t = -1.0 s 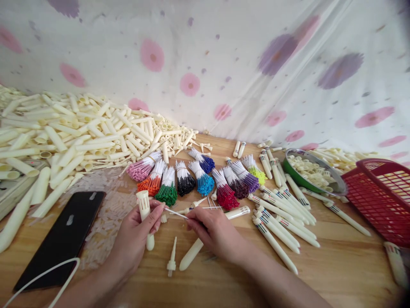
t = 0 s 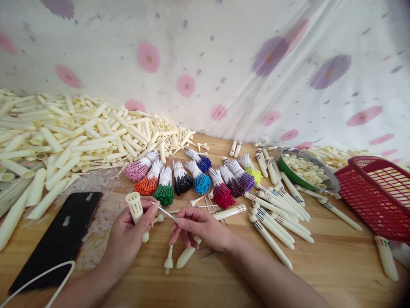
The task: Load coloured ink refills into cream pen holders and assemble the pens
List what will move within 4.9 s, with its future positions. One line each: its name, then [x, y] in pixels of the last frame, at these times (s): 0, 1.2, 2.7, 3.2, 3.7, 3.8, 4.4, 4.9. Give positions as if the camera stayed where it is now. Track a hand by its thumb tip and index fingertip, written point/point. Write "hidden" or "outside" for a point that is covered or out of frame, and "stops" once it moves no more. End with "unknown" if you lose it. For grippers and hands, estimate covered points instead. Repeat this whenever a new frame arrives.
cream slotted pen holder: [137, 213] [171, 228] [172, 229] [170, 232] [165, 227] [165, 226] [170, 231] [171, 232]
green ink refill: [165, 211] [199, 215] [191, 225] [175, 234] [166, 229] [166, 228] [175, 234] [176, 234]
teal tweezers: hidden [215, 249] [215, 249] [215, 249] [208, 238] [206, 236] [198, 223] [197, 226]
left hand: [157, 207]/[155, 206] [171, 234]/[182, 215] [171, 234]/[184, 215] [167, 232]/[181, 215] [160, 224]/[167, 214] [162, 225]/[166, 220] [173, 236]/[172, 229] [172, 236]/[173, 229]
right hand: [179, 219]/[177, 229] [209, 204]/[224, 213] [190, 218]/[207, 229] [193, 232]/[202, 233] [220, 250]/[209, 240] [220, 250]/[208, 242] [203, 222]/[204, 225] [208, 226]/[204, 230]

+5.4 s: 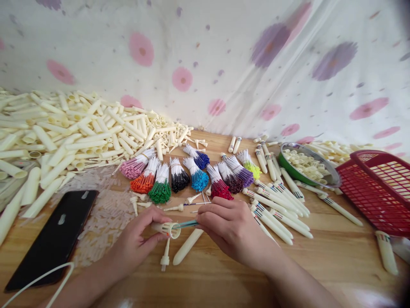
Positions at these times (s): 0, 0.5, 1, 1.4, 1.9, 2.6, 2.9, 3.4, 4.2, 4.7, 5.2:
cream slotted pen holder: [167, 228] [166, 225] [152, 211] [152, 211] [156, 215] [165, 224] [166, 224] [166, 226] [168, 226] [163, 224] [158, 218]
black ink refill: hidden hidden hidden hidden hidden [198, 224] [197, 228] [192, 228] [182, 228] hidden hidden
teal tweezers: [192, 223] [190, 225] [189, 223] [188, 221] [188, 221] [188, 221] [188, 221] [188, 221] hidden hidden [195, 201]
left hand: [165, 230]/[168, 224] [157, 223]/[165, 220] [155, 213]/[149, 209] [157, 214]/[151, 211] [161, 219]/[154, 217] [159, 222]/[163, 220] [158, 222]/[163, 220] [159, 223]/[164, 223] [159, 224]/[167, 224] [159, 222]/[159, 221] [155, 218]/[153, 217]
right hand: [201, 220]/[199, 229] [197, 224]/[197, 233] [191, 226]/[195, 224] [180, 188]/[186, 183] [184, 181]/[184, 189] [217, 234]/[229, 237] [217, 237]/[231, 239] [206, 239]/[215, 244] [182, 225]/[190, 235] [186, 228]/[187, 217] [197, 205]/[195, 204]

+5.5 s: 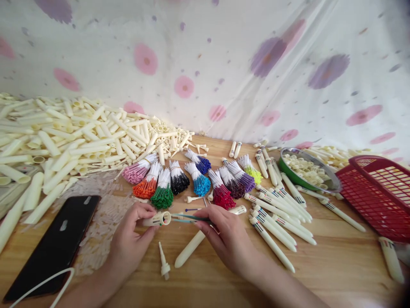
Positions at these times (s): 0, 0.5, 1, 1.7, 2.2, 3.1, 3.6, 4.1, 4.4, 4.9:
cream slotted pen holder: [158, 220] [160, 222] [161, 223] [169, 227] [161, 223] [162, 224] [162, 224] [167, 229] [168, 232] [169, 232]
light blue ink refill: hidden hidden hidden hidden hidden hidden [204, 196] [198, 232] [194, 235] [194, 237]
teal tweezers: [192, 218] [193, 230] [191, 230] [193, 230] [198, 221] [192, 220] stops
left hand: [151, 221]/[151, 220] [152, 222]/[153, 222] [155, 223]/[157, 221] [164, 228]/[171, 218] [153, 223]/[156, 221] [163, 225]/[159, 224] [161, 225]/[158, 223] [154, 226]/[161, 225] [158, 228]/[163, 230] [158, 228]/[164, 230]
right hand: [197, 223]/[195, 222] [191, 233]/[195, 240] [193, 231]/[196, 241] [198, 230]/[202, 242] [203, 224]/[205, 226] [199, 177]/[203, 180] [204, 190]/[209, 195] [220, 238]/[235, 241] [207, 241]/[221, 244] [207, 245]/[221, 249]

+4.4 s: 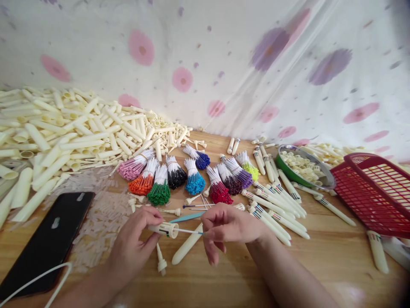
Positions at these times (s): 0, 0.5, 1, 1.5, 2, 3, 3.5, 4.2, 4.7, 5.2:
cream slotted pen holder: [165, 228] [166, 229] [167, 231] [166, 230] [167, 235] [159, 222] [154, 221] [157, 222] [160, 223] [160, 224]
light blue ink refill: [191, 232] [191, 233] [191, 235] [185, 230] [180, 234] [167, 227] [163, 224] [165, 226] [169, 227] [169, 227]
teal tweezers: [189, 217] [189, 217] [189, 217] [189, 217] [189, 217] [200, 206] [188, 225] [191, 226] stops
left hand: [154, 224]/[160, 227] [154, 225]/[161, 227] [155, 225]/[163, 229] [156, 225]/[162, 229] [162, 235]/[166, 232] [149, 222]/[151, 222] [143, 219]/[145, 219] [145, 221]/[149, 219] [150, 222]/[153, 221] [151, 223]/[154, 222]
right hand: [204, 238]/[218, 240] [204, 241]/[218, 245] [203, 241]/[216, 245] [191, 234]/[201, 245] [178, 245]/[189, 234] [198, 211]/[195, 205] [186, 226]/[194, 230] [186, 228]/[194, 233] stops

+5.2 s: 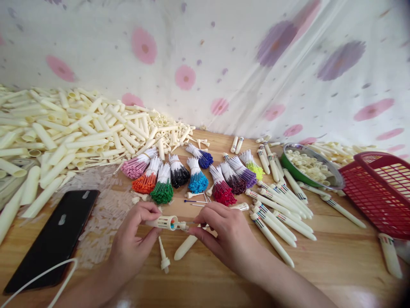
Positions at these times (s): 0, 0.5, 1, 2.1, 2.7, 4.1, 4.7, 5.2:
cream slotted pen holder: [163, 222] [170, 224] [172, 231] [171, 231] [170, 231] [170, 227] [162, 218] [164, 220]
teal tweezers: [194, 228] [193, 226] [194, 231] [194, 233] [195, 232] [201, 223] [197, 203] [197, 203]
left hand: [154, 221]/[157, 220] [164, 225]/[167, 220] [169, 230]/[173, 224] [170, 233]/[168, 227] [171, 234]/[168, 227] [170, 231]/[167, 224] [167, 224]/[160, 217] [166, 225]/[161, 219]
right hand: [190, 228]/[198, 231] [193, 224]/[202, 232] [196, 230]/[206, 242] [200, 237]/[210, 246] [201, 234]/[207, 241] [204, 223]/[209, 226] [207, 175]/[209, 179] [204, 159]/[206, 165]

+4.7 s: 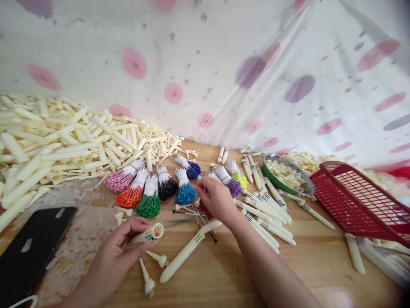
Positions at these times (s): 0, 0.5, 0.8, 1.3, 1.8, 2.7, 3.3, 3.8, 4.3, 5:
cream slotted pen holder: [149, 234] [150, 237] [151, 236] [151, 238] [156, 242] [157, 244] [152, 240] [154, 244] [157, 248] [157, 247]
dark blue ink refill: hidden hidden [206, 173] [186, 238] [182, 246] [171, 244] [159, 241] [158, 244] hidden hidden
teal tweezers: [186, 219] [186, 219] [186, 219] [186, 219] [186, 219] [186, 219] [176, 216] [194, 215] [183, 239] [181, 242]
left hand: [154, 241]/[146, 233] [152, 242]/[147, 235] [150, 240]/[146, 235] [141, 238]/[144, 237] [144, 240]/[149, 240] [146, 242]/[152, 245] [149, 242]/[147, 238] [158, 253]/[150, 245] [160, 256]/[156, 244] [152, 248]/[156, 243]
right hand: [195, 186]/[197, 190] [193, 170]/[194, 176] [199, 174]/[202, 179] [209, 240]/[223, 251] [197, 248]/[209, 259] [171, 237]/[178, 257] [178, 226]/[179, 217] [194, 219]/[190, 213] [188, 236]/[185, 241] [191, 238]/[190, 252]

